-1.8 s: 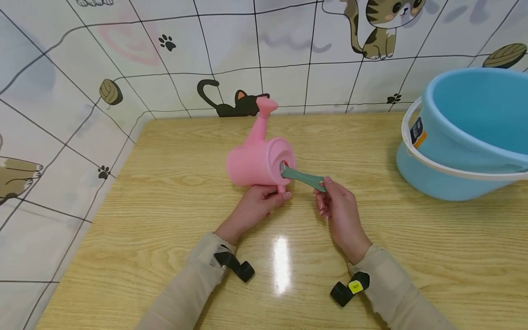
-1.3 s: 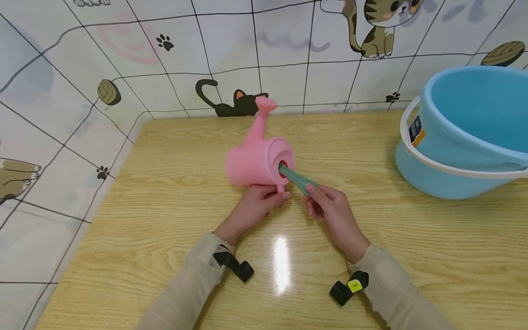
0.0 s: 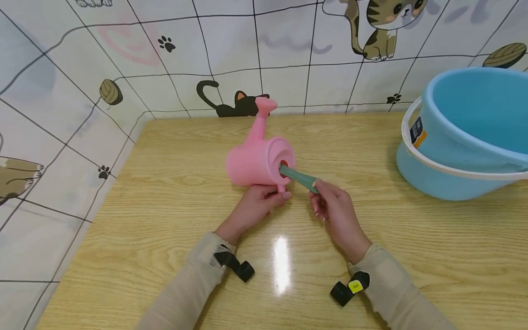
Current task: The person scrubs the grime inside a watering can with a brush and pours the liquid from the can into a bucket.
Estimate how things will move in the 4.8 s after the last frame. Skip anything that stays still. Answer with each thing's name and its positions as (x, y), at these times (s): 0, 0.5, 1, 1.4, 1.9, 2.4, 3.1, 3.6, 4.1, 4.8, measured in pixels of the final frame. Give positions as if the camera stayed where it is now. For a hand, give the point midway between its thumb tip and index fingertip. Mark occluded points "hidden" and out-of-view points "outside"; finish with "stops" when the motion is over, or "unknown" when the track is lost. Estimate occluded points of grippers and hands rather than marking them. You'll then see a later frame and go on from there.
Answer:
right hand: (318, 189) (309, 197) (319, 195) (328, 190) (319, 192) (310, 195) (326, 187) (326, 187) (314, 198) (312, 195)

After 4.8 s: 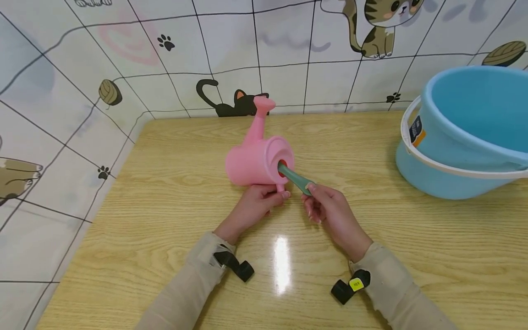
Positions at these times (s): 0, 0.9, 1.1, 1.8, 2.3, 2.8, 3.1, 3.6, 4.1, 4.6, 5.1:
right hand: (310, 193) (327, 180) (324, 180) (317, 184) (325, 180) (332, 181) (332, 179) (323, 181) (313, 185) (313, 188) (319, 183)

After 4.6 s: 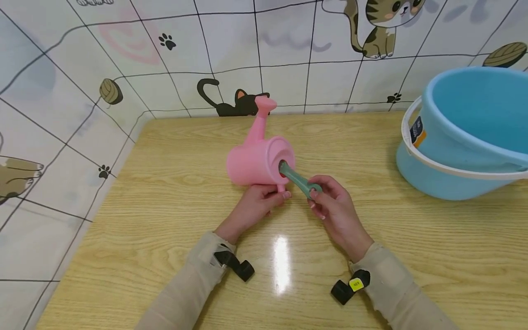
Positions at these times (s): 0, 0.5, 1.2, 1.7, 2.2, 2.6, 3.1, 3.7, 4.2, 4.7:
right hand: (314, 187) (320, 182) (324, 182) (324, 182) (319, 185) stops

